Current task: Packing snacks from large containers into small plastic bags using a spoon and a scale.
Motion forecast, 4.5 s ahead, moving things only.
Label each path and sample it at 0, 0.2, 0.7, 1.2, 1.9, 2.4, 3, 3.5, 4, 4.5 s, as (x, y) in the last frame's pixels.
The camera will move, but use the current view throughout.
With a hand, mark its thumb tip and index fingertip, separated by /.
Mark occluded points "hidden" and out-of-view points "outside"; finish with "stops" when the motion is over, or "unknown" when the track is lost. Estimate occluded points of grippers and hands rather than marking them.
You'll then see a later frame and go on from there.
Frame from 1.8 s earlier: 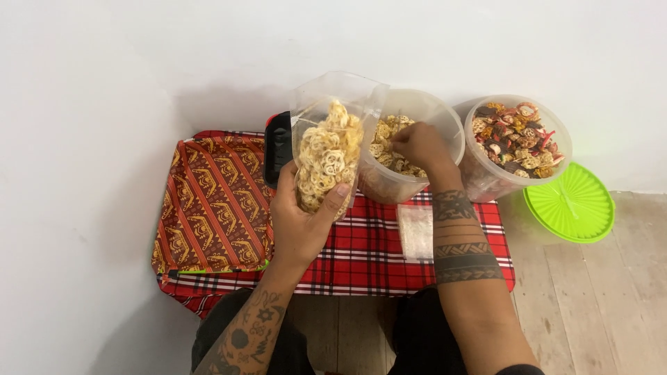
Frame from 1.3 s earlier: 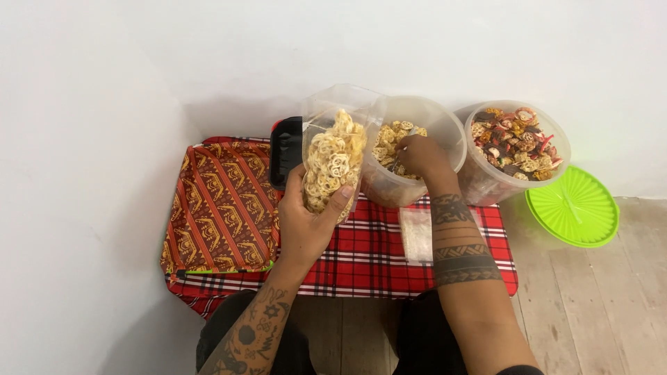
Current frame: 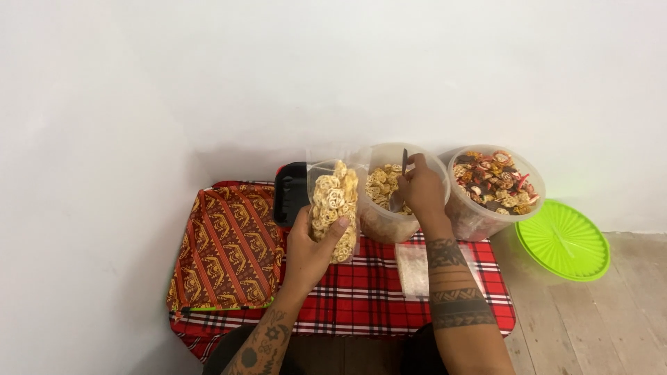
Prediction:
clear plastic bag of yellow snacks: (333, 204) (333, 213) (322, 216) (306, 210) (339, 211) (333, 216) (332, 222) (350, 254) (346, 255) (351, 250)
metal spoon: (403, 172) (404, 189) (406, 190) (399, 197) (399, 195) (396, 198) (410, 193) (435, 184) (402, 205) (368, 233)
left hand: (349, 220)/(334, 208) (350, 227)/(333, 208) (320, 209)/(318, 198) (298, 200)/(290, 184) (339, 210)/(337, 195) (336, 217)/(323, 192) (332, 217)/(329, 200) (377, 254)/(352, 239) (371, 254)/(352, 241) (362, 267)/(348, 236)
right hand: (399, 181)/(408, 167) (409, 176)/(412, 176) (402, 192)/(404, 190) (405, 191)/(403, 194) (408, 190)/(404, 189) (401, 194)/(398, 197) (424, 182)/(419, 185) (454, 173)/(441, 173) (420, 194)/(412, 196) (383, 228)/(377, 225)

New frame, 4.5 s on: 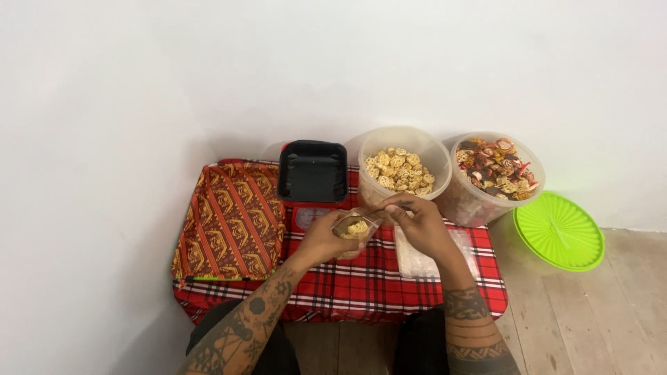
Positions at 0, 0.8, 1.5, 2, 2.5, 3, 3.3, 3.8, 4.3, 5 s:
clear plastic bag of yellow snacks: (354, 229) (351, 229) (349, 230) (349, 231) (357, 244) (362, 236) (371, 224) (365, 205) (360, 204) (357, 226)
metal spoon: (372, 213) (379, 216) (439, 188) stops
left hand: (364, 247)/(351, 218) (359, 239)/(346, 216) (356, 242)/(344, 218) (345, 239)/(340, 217) (350, 214)/(354, 210) (376, 196)/(360, 183) (387, 189)/(372, 184) (369, 194)/(368, 188) (355, 207)/(342, 185) (351, 187)/(347, 220)
right hand: (387, 209)/(381, 205) (375, 219)/(370, 215) (452, 179)/(440, 186) (433, 181)/(468, 175) (383, 202)/(385, 183) (380, 193)/(357, 193) (391, 198)/(375, 207) (381, 195)/(372, 198) (369, 201)/(365, 194) (372, 198)/(360, 217)

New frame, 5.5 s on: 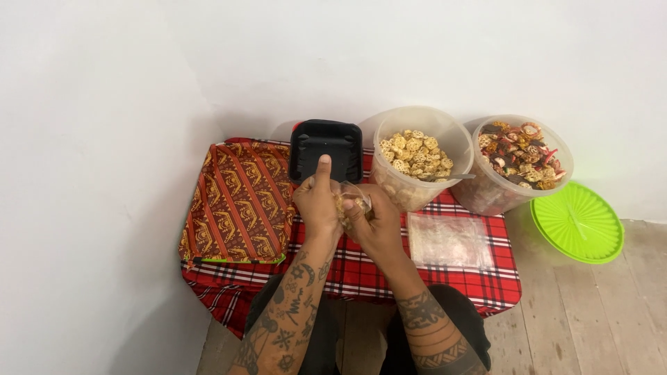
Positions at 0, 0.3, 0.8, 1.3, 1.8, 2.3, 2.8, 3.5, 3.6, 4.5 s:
clear plastic bag of yellow snacks: (349, 204) (362, 218) (381, 219) (369, 225) (379, 229) (376, 230) (382, 232) (362, 227) (365, 227) (368, 195)
left hand: (324, 163)/(330, 192) (339, 164)/(349, 193) (370, 186)/(372, 184) (362, 184)/(363, 186) (361, 196)/(363, 193) (359, 200)/(365, 198) (365, 202)/(371, 198) (369, 186)/(361, 188) (371, 185)/(364, 189) (376, 193)/(371, 192)
right hand: (342, 199)/(344, 195) (372, 184)/(363, 200) (420, 173)/(388, 189) (358, 200)/(371, 187) (392, 179)/(387, 188) (416, 176)/(380, 189) (417, 175)/(377, 191) (368, 191)/(366, 180) (372, 190)/(368, 179) (379, 191)/(377, 191)

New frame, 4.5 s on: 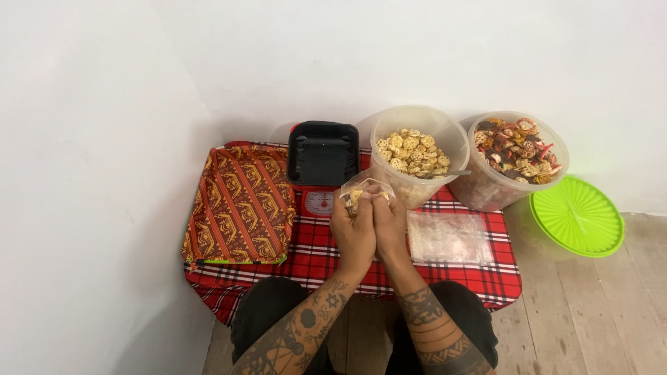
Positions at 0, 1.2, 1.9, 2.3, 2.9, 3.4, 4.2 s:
clear plastic bag of yellow snacks: (364, 196) (351, 210) (358, 221) (359, 222) (346, 218) (343, 222) (372, 234)
left hand: (371, 194)/(367, 192) (358, 176)/(352, 188) (371, 195)/(367, 192) (361, 184)/(360, 202) (331, 174)/(350, 187) (329, 173)/(344, 202) (372, 201)/(371, 193)
right hand: (375, 192)/(373, 192) (372, 197)/(371, 198) (375, 192)/(371, 191) (368, 199)/(366, 193) (363, 204)/(360, 197) (353, 212)/(354, 203) (392, 183)/(383, 196)

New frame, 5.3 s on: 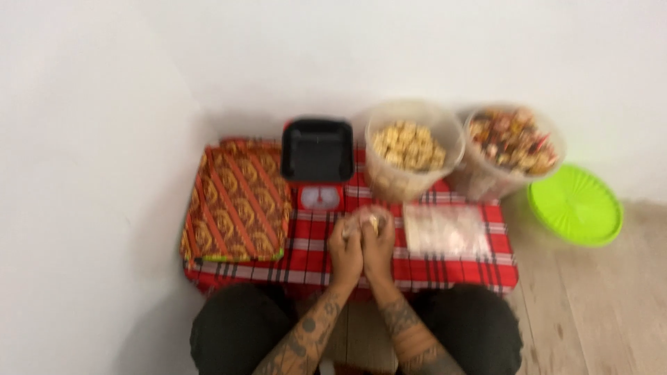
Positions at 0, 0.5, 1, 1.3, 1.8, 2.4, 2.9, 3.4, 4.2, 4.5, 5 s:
clear plastic bag of yellow snacks: (366, 222) (364, 231) (356, 264) (367, 271) (375, 271) (378, 277) (381, 282) (361, 282) (353, 279) (350, 275) (347, 274)
left hand: (359, 231)/(362, 231) (354, 235)/(358, 213) (341, 229)/(354, 230) (350, 241)/(356, 231) (344, 249)/(347, 247) (348, 254)/(352, 252) (362, 258)/(367, 257) (350, 248)/(355, 252) (348, 247)/(355, 247) (346, 243)/(349, 245) (341, 242)/(346, 243)
right hand: (360, 223)/(371, 209) (367, 217)/(364, 215) (356, 244)/(362, 235) (354, 261)/(364, 245) (360, 264)/(359, 250) (357, 267)/(353, 256) (364, 275)/(364, 264) (363, 255)/(363, 253) (362, 256)/(357, 248) (368, 255)/(362, 248) (365, 256)/(362, 250)

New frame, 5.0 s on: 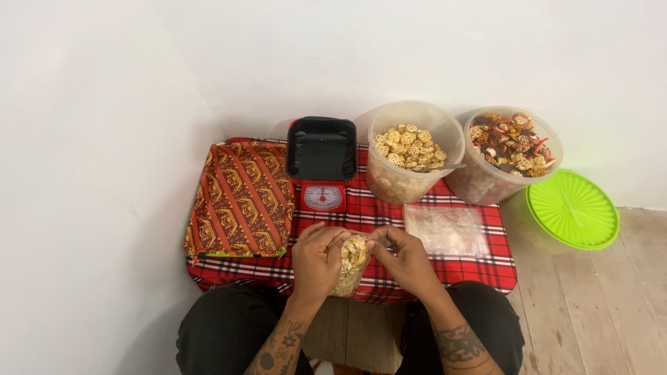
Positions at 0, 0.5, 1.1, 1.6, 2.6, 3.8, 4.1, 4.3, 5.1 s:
clear plastic bag of yellow snacks: (351, 262) (353, 263) (362, 254) (372, 260) (365, 260) (367, 262) (372, 255) (370, 247) (371, 248)
left hand: (345, 230)/(350, 232) (349, 234)/(353, 238) (348, 227)/(354, 226) (366, 245)/(363, 237) (349, 227)/(351, 231) (352, 228)/(355, 235) (362, 243)/(358, 234) (357, 247)/(356, 235) (354, 249)/(356, 245)
right hand: (369, 246)/(366, 240) (369, 250)/(367, 245) (367, 228)/(358, 223) (382, 227)/(363, 230) (376, 229)/(372, 233) (385, 229)/(382, 231) (380, 227)/(376, 228) (375, 233)/(373, 232) (375, 233)/(372, 232)

